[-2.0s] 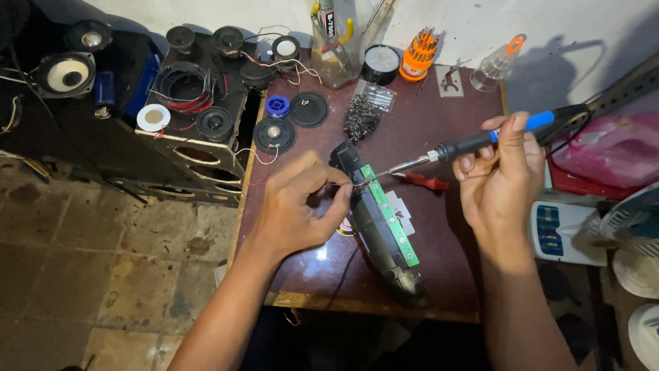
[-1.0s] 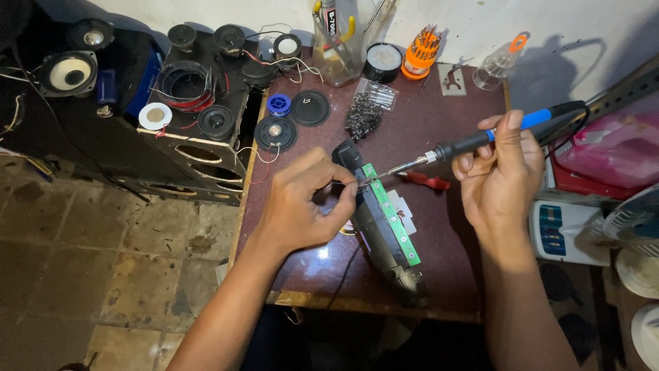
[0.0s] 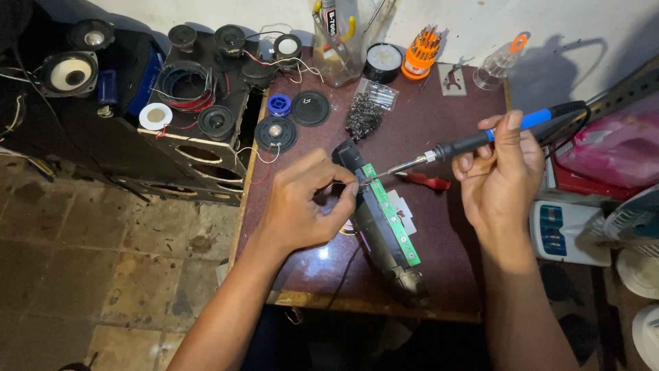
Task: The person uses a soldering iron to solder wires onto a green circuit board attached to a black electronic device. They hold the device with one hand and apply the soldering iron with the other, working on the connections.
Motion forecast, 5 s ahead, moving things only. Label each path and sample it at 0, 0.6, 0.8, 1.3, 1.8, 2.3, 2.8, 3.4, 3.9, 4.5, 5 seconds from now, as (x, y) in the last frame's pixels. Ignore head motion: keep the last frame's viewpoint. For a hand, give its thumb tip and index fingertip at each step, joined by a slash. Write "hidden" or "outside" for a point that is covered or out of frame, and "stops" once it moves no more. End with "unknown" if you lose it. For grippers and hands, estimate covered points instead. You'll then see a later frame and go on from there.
left hand: (354, 184)/(353, 185) (354, 185)/(354, 185) (353, 185)/(353, 185) (352, 184)/(354, 186) (352, 186)/(354, 186) (352, 185)/(354, 187) (351, 185)/(353, 186) (350, 181)/(352, 184) (347, 177)/(348, 182) stops

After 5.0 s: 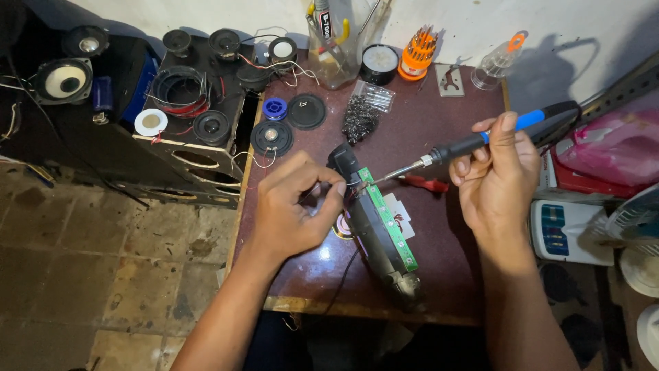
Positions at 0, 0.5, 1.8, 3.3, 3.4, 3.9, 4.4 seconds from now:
thin piece of solder wire: (340, 183) (342, 189) (311, 176) hidden hidden hidden hidden
left hand: (337, 183)/(341, 190) (346, 189)/(349, 193) (312, 186)/(310, 175) (340, 182)/(341, 148) (345, 184)/(347, 141) (356, 187)/(358, 136) (355, 189)/(353, 128)
right hand: (509, 118)/(481, 133) (516, 115)/(486, 133) (517, 116)/(486, 132) (532, 114)/(499, 130) (528, 116)/(496, 131) stops

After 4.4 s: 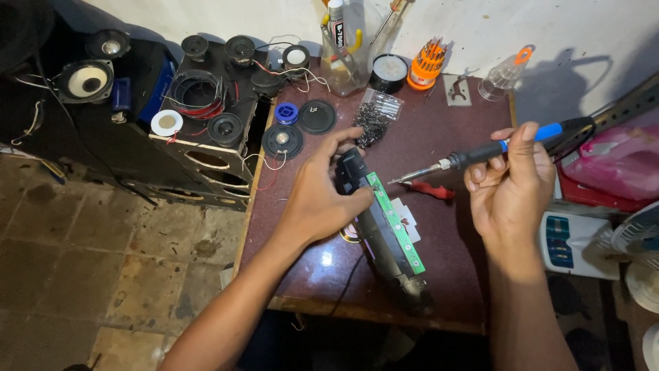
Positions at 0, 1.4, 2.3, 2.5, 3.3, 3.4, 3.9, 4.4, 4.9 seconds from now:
blue and black soldering iron: (483, 153) (472, 156) stops
right hand: (530, 127)/(500, 143) (515, 128)/(488, 144) (509, 128)/(484, 144) (510, 128)/(483, 144) (510, 128)/(486, 144) (510, 128)/(485, 144) (516, 129)/(490, 144) (509, 128)/(485, 144) (509, 129)/(484, 144)

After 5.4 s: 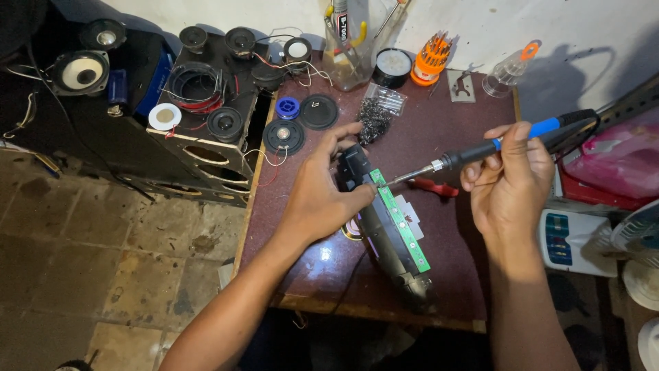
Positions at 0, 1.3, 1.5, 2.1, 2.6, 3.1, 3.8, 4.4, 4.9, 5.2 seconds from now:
right hand: (521, 125)/(495, 141) (526, 125)/(498, 140) (524, 125)/(497, 141) (522, 126)/(496, 140) (527, 125)/(499, 140) (525, 126)/(497, 141) (526, 126)/(498, 140) (523, 125)/(496, 141) (532, 124)/(501, 138) (536, 125)/(504, 139)

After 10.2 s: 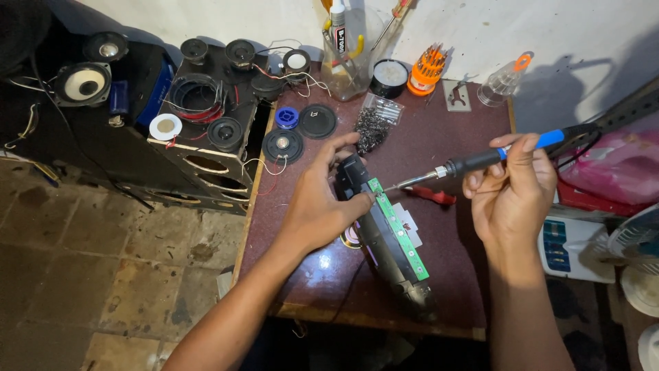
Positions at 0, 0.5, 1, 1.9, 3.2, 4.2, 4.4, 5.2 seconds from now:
right hand: (530, 138)/(500, 149) (528, 138)/(499, 149) (529, 139)/(499, 150) (519, 138)/(491, 151) (516, 138)/(491, 150) (524, 135)/(497, 148) (519, 135)/(494, 149) (533, 136)/(502, 146)

